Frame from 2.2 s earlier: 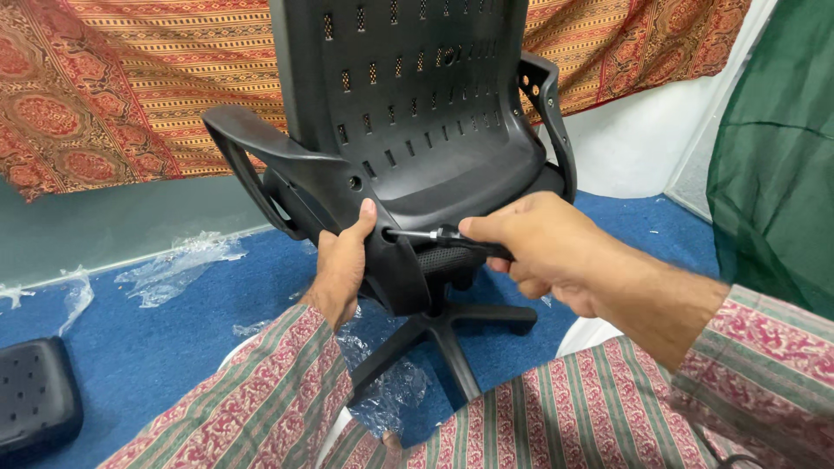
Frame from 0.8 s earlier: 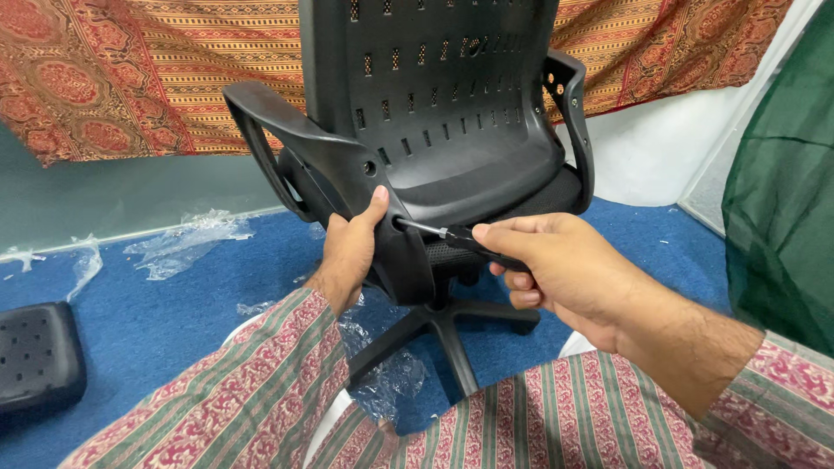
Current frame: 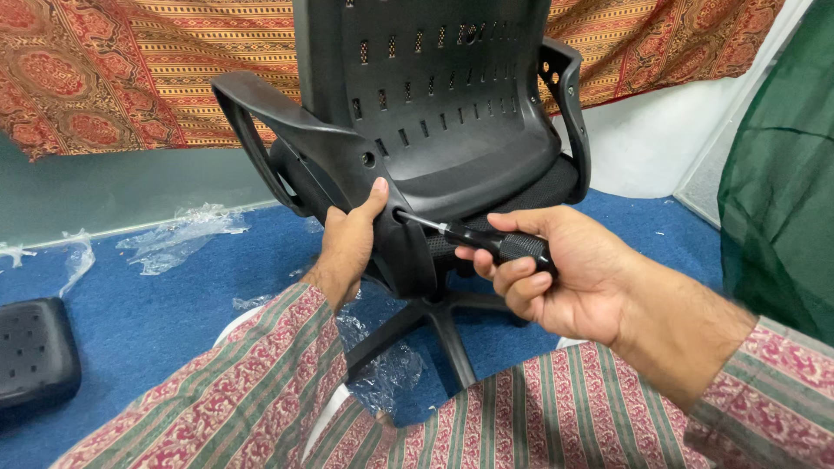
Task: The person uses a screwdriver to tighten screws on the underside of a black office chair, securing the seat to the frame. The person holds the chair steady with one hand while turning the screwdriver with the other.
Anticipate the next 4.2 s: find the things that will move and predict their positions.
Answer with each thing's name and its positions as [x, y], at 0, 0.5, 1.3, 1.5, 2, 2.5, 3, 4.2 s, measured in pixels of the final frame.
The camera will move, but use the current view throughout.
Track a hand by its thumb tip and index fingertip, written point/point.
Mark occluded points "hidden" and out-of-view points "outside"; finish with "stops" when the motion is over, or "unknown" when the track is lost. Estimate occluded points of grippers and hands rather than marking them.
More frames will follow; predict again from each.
black-handled screwdriver: [477, 240] [467, 238] [458, 233] [442, 237] [462, 224] [466, 228] [458, 234] [467, 234]
left hand: [380, 182]/[364, 207] [378, 181]/[374, 198] [374, 184]/[382, 205] [371, 184]/[374, 200] [370, 181]/[373, 200] [377, 181]/[376, 197] [378, 182]/[368, 201] [376, 179]/[377, 194]
right hand: [494, 220]/[472, 252] [480, 268]/[476, 230] [476, 230]/[484, 248] [447, 273]/[434, 230] [473, 242]/[482, 250] [486, 263]/[481, 227] [481, 228]/[458, 229] [468, 255]/[462, 242]

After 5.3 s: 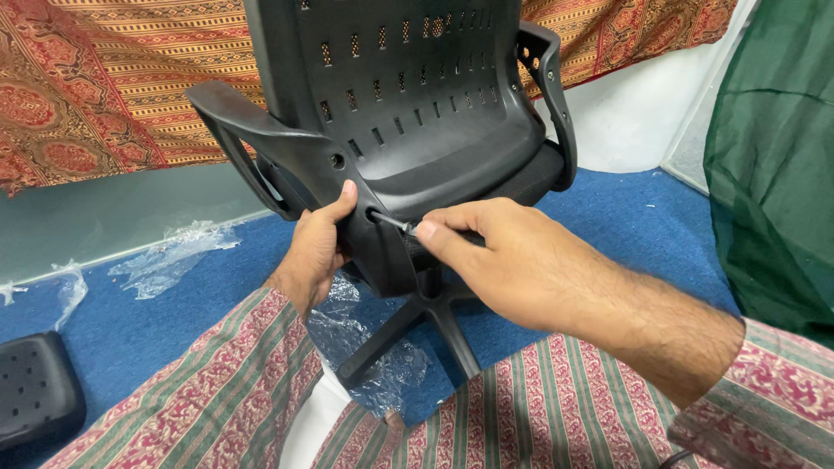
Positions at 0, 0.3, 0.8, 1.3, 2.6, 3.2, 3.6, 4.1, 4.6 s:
black-handled screwdriver: [414, 231] [424, 236] [423, 220] [411, 225] [429, 224] [421, 224] [433, 215] [416, 220] [419, 226]
right hand: [416, 232]/[417, 226] [441, 255]/[446, 238] [439, 218]/[450, 240] [425, 261]/[435, 242] [440, 243]/[444, 217] [428, 221]/[413, 200] [445, 197]/[453, 223] [422, 223]/[436, 228] [412, 257]/[427, 211]

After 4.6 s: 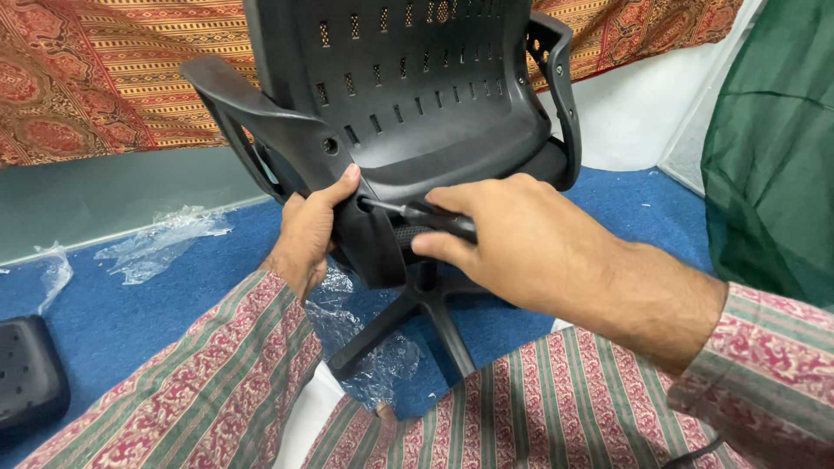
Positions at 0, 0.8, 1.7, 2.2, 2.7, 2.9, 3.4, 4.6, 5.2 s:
black-handled screwdriver: [424, 215] [414, 216] [418, 215] [428, 209] [433, 203] [442, 208] [424, 211] [428, 199] [412, 205]
left hand: [354, 168]/[347, 176] [337, 166]/[321, 170] [335, 165]/[319, 170] [339, 168]/[318, 172] [337, 166]/[319, 169] [337, 165]/[321, 171] [339, 170]/[317, 176] [339, 167]/[319, 172] [341, 170]/[317, 181]
right hand: [416, 246]/[432, 200] [442, 255]/[442, 226] [419, 202]/[429, 232] [452, 245]/[444, 203] [452, 181]/[432, 195] [459, 192]/[462, 199] [434, 210]/[434, 218] [436, 178]/[436, 200] [450, 240]/[419, 201]

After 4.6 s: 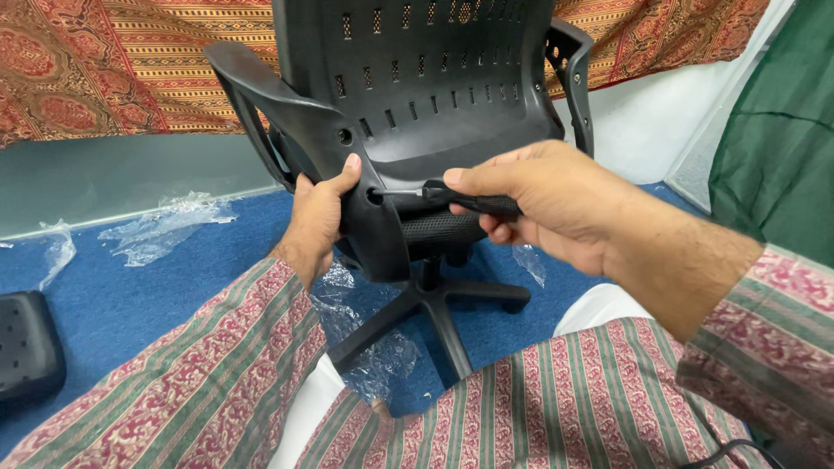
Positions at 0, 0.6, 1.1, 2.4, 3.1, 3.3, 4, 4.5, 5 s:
black-handled screwdriver: [446, 195] [429, 200] [440, 212] [446, 224] [444, 227] [444, 228] [442, 226] [439, 226] [448, 238]
left hand: [356, 160]/[335, 164] [358, 163]/[332, 173] [354, 162]/[333, 171] [355, 158]/[336, 167] [354, 156]/[334, 166] [353, 156]/[333, 164] [354, 156]/[336, 164] [356, 158]/[331, 169] [349, 144]/[370, 166]
right hand: [456, 174]/[453, 197] [466, 238]/[436, 196] [438, 251]/[438, 187] [460, 233]/[469, 252] [445, 260]/[438, 226] [447, 262]/[442, 229] [437, 252]/[434, 226] [464, 226]/[438, 215] [484, 235]/[489, 259]

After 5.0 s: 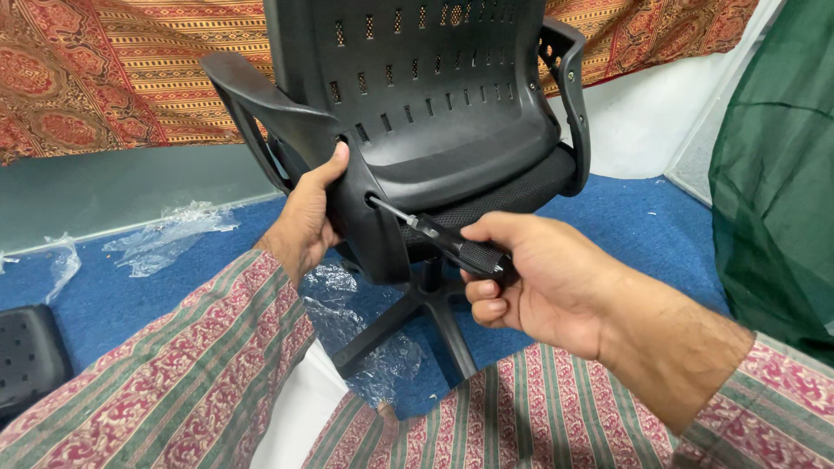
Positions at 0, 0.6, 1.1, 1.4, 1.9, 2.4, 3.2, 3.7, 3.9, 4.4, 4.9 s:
black-handled screwdriver: [443, 237] [442, 238] [429, 222] [433, 221] [429, 228] [429, 229] [436, 232] [440, 219] [440, 225] [430, 220] [424, 215]
left hand: [344, 147]/[367, 168] [347, 140]/[354, 167] [347, 142]/[345, 162] [348, 142]/[348, 166] [349, 143]/[351, 166] [351, 143]/[350, 165] [355, 151]/[357, 173] stops
right hand: [479, 233]/[484, 256] [467, 227]/[454, 250] [426, 241]/[429, 245] [453, 256]/[445, 210] [449, 227]/[428, 213] [435, 225]/[437, 245] [438, 271]/[459, 245] [462, 203]/[452, 225] [458, 205]/[455, 224] [430, 242]/[431, 223] [429, 245]/[431, 202]

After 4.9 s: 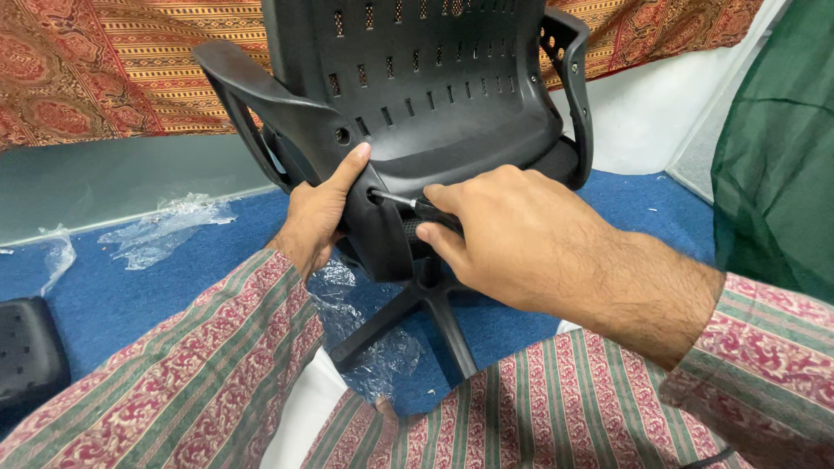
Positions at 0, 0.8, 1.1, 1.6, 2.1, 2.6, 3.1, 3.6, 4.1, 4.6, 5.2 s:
black-handled screwdriver: [429, 208] [428, 220] [434, 202] [411, 205] [438, 212] [440, 235] [437, 230] [439, 229] [439, 233] stops
right hand: [434, 239]/[436, 196] [436, 200]/[438, 224] [434, 218]/[432, 196] [454, 231]/[441, 206] [450, 223]/[450, 224] [450, 236]/[472, 263] [438, 226]/[461, 260] [441, 225]/[459, 255] [442, 230]/[459, 260] [441, 237]/[458, 265] [445, 248]/[451, 265]

